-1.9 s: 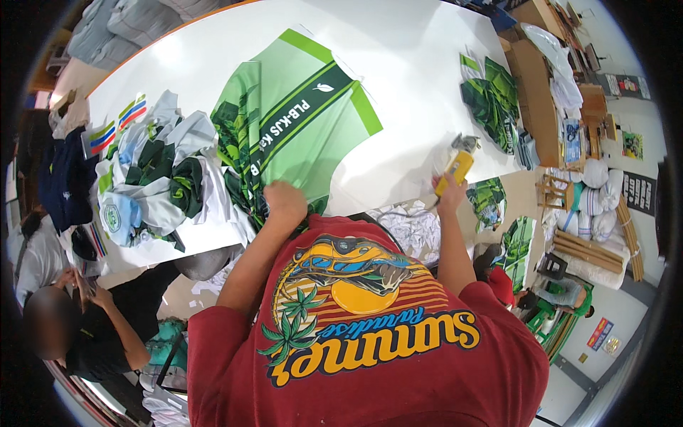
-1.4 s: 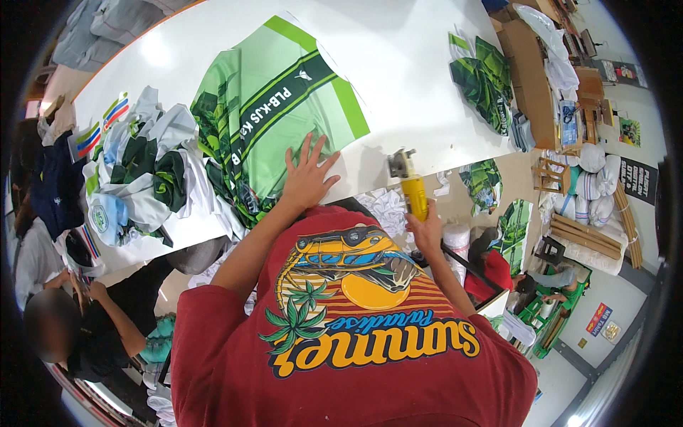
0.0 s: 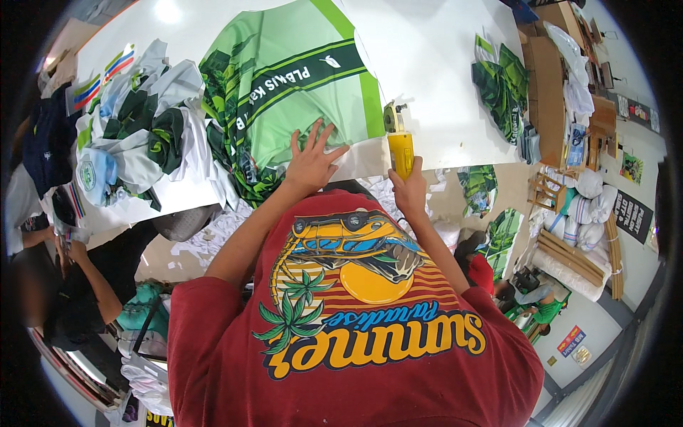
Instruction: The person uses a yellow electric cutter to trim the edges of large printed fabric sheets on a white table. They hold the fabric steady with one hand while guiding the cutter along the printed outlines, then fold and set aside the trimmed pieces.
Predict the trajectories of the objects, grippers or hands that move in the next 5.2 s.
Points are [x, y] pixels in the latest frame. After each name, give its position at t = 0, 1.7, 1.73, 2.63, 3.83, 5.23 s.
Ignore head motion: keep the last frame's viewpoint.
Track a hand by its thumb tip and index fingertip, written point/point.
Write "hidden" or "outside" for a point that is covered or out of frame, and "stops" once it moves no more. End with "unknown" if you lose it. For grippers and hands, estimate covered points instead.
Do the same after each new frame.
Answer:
yellow electric rotary cutter: [400, 146] [401, 129] [401, 128] [382, 106] [378, 68] [377, 83]
left hand: [335, 168]/[346, 150] [333, 161]/[338, 138] [333, 161]/[338, 138] [330, 160]/[339, 136] [320, 165]/[328, 146] [313, 172]/[315, 158]
right hand: [391, 170]/[408, 164] [401, 154]/[415, 142] [401, 153]/[415, 141] [377, 132]/[395, 124] [364, 92]/[386, 91] [369, 108]/[390, 103]

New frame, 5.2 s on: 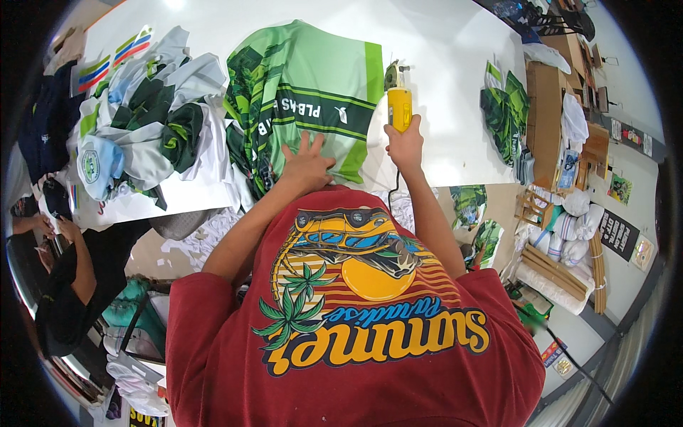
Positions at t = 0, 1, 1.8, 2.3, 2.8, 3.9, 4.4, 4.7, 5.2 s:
yellow electric rotary cutter: [399, 104] [411, 43] [447, 40] [454, 40] [462, 46] [459, 58] stops
light green lettered fabric panel: [300, 108] [303, 101] [313, 100] [312, 94] [312, 94] [312, 94] [315, 93] [308, 98] [438, 133]
white fabric offcut: [380, 162] [380, 162] [380, 162] [414, 112] [401, 136] [413, 164] [408, 169] hidden hidden
left hand: [329, 183]/[330, 169] [330, 176]/[323, 167] [339, 137]/[323, 130] [396, 60]/[389, 36] [382, 135]/[384, 119] [411, 149]/[410, 140] [334, 106]/[314, 77] [323, 96]/[313, 83] [435, 108]/[422, 97]
right hand: [387, 126]/[407, 122] [400, 65]/[414, 62] [433, 51]/[435, 58] [440, 56]/[451, 59] [448, 66]/[466, 62] [448, 194]/[447, 192] [426, 182]/[422, 177] [441, 200]/[444, 195] [434, 133]/[423, 114]

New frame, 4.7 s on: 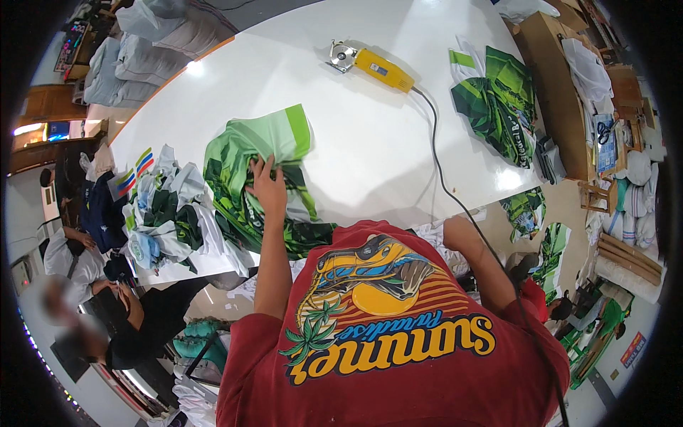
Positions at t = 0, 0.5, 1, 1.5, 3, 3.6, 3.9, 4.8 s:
light green lettered fabric panel: [261, 179] [351, 187] [308, 193] [160, 209] [178, 173] hidden hidden hidden
bundle of green and pale blue fabric pieces: [169, 216] [169, 216] [169, 216] [169, 216] [180, 204] [182, 181] [165, 136] [182, 127]
left hand: [282, 169]/[273, 159] [331, 164]/[335, 150] [280, 182]/[274, 168] [187, 215]/[177, 237] [181, 198]/[169, 204] [178, 192]/[176, 197] [157, 141]/[149, 142] [120, 180]/[108, 193]
right hand: [436, 235]/[441, 228] [370, 179]/[361, 159] [350, 227]/[339, 196] [397, 97]/[398, 83] [330, 111]/[333, 82] [177, 167]/[190, 151] [185, 110]/[190, 106] [192, 111]/[201, 91]

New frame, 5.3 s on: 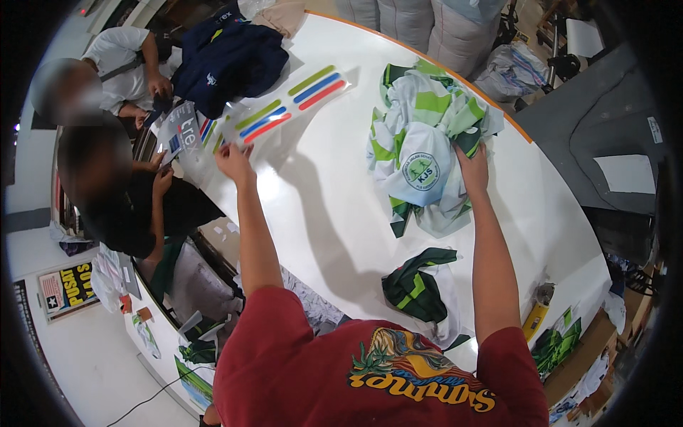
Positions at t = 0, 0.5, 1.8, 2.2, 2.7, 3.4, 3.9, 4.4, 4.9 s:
bundle of green and pale blue fabric pieces: [431, 144] [430, 144] [402, 127] [413, 133] [419, 168] stops
clear transfer sheet with colored stripes: [290, 105] [267, 149] [274, 176] stops
white fabric sheet with dark green prints: [425, 294] [425, 294] [425, 294] [425, 294] [445, 318] [446, 371] [476, 279] [461, 281] [402, 363]
left hand: [231, 140]/[228, 140] [268, 209]/[268, 202] [367, 156]/[361, 119] [379, 174]/[367, 143] [422, 278]/[420, 270] [373, 267]/[368, 254] [405, 315]/[407, 300] [415, 324]/[421, 312] [347, 401]/[352, 387]
right hand: [452, 143]/[470, 136] [456, 140]/[474, 133] [394, 120]/[421, 117] [449, 220]/[467, 199] [480, 326]/[485, 325] [498, 387]/[510, 370] [454, 338]/[472, 326] [451, 320]/[463, 307] [458, 354]/[468, 341]

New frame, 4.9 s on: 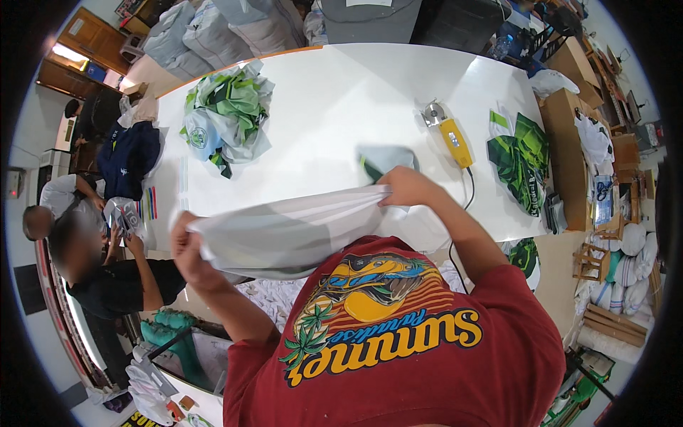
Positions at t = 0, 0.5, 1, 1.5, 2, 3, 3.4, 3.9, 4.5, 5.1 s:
yellow electric rotary cutter: [450, 138] [450, 138] [450, 138] [456, 144] [460, 197] [487, 161] [448, 236] [422, 247] stops
white fabric sheet with dark green prints: [293, 226] [349, 157] [370, 86] [384, 115] [380, 133] [408, 154] [414, 154] hidden hidden [412, 158]
left hand: [199, 229]/[206, 223] [208, 90]/[214, 92] [218, 143]/[222, 142] [326, 185]/[314, 163] [326, 201]/[310, 176] [349, 232]/[334, 211] [361, 228]/[347, 193] unknown
right hand: [381, 207]/[385, 193] [448, 106]/[449, 98] [506, 95]/[504, 84] [449, 156]/[466, 139] [455, 219]/[461, 209] [486, 183]/[498, 166] [443, 257]/[459, 245] [416, 268]/[434, 252] [412, 273]/[431, 257] [412, 266]/[429, 254]

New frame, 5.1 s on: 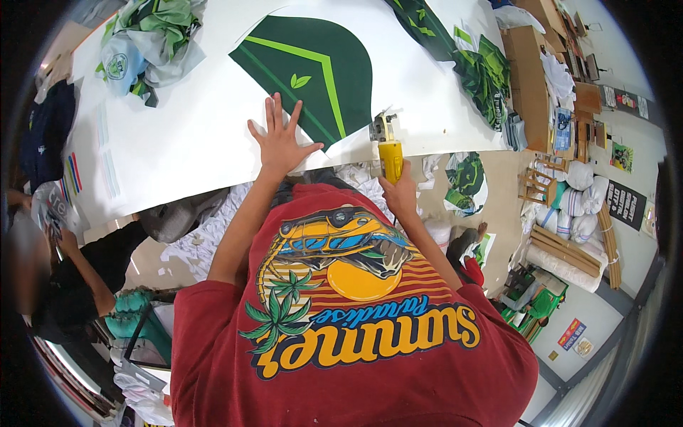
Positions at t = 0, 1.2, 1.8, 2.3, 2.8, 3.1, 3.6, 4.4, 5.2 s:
yellow electric rotary cutter: [390, 154] [391, 91] [389, 60] [379, 40] [363, 24] [353, 18] [332, 12] [301, 9] [390, 11]
white fabric sheet with dark green prints: [376, 59] [368, 58] [364, 54] [361, 51] [356, 50] [355, 49] [356, 49] [358, 49] [403, 52]
right hand: [381, 175]/[398, 162] [383, 113]/[399, 105] [391, 82]/[400, 68] [390, 59]/[392, 40] [379, 41]/[376, 20] [372, 32]/[363, 10] [353, 25]/[343, 5] [323, 22]/[316, 2] [396, 26]/[390, 13]

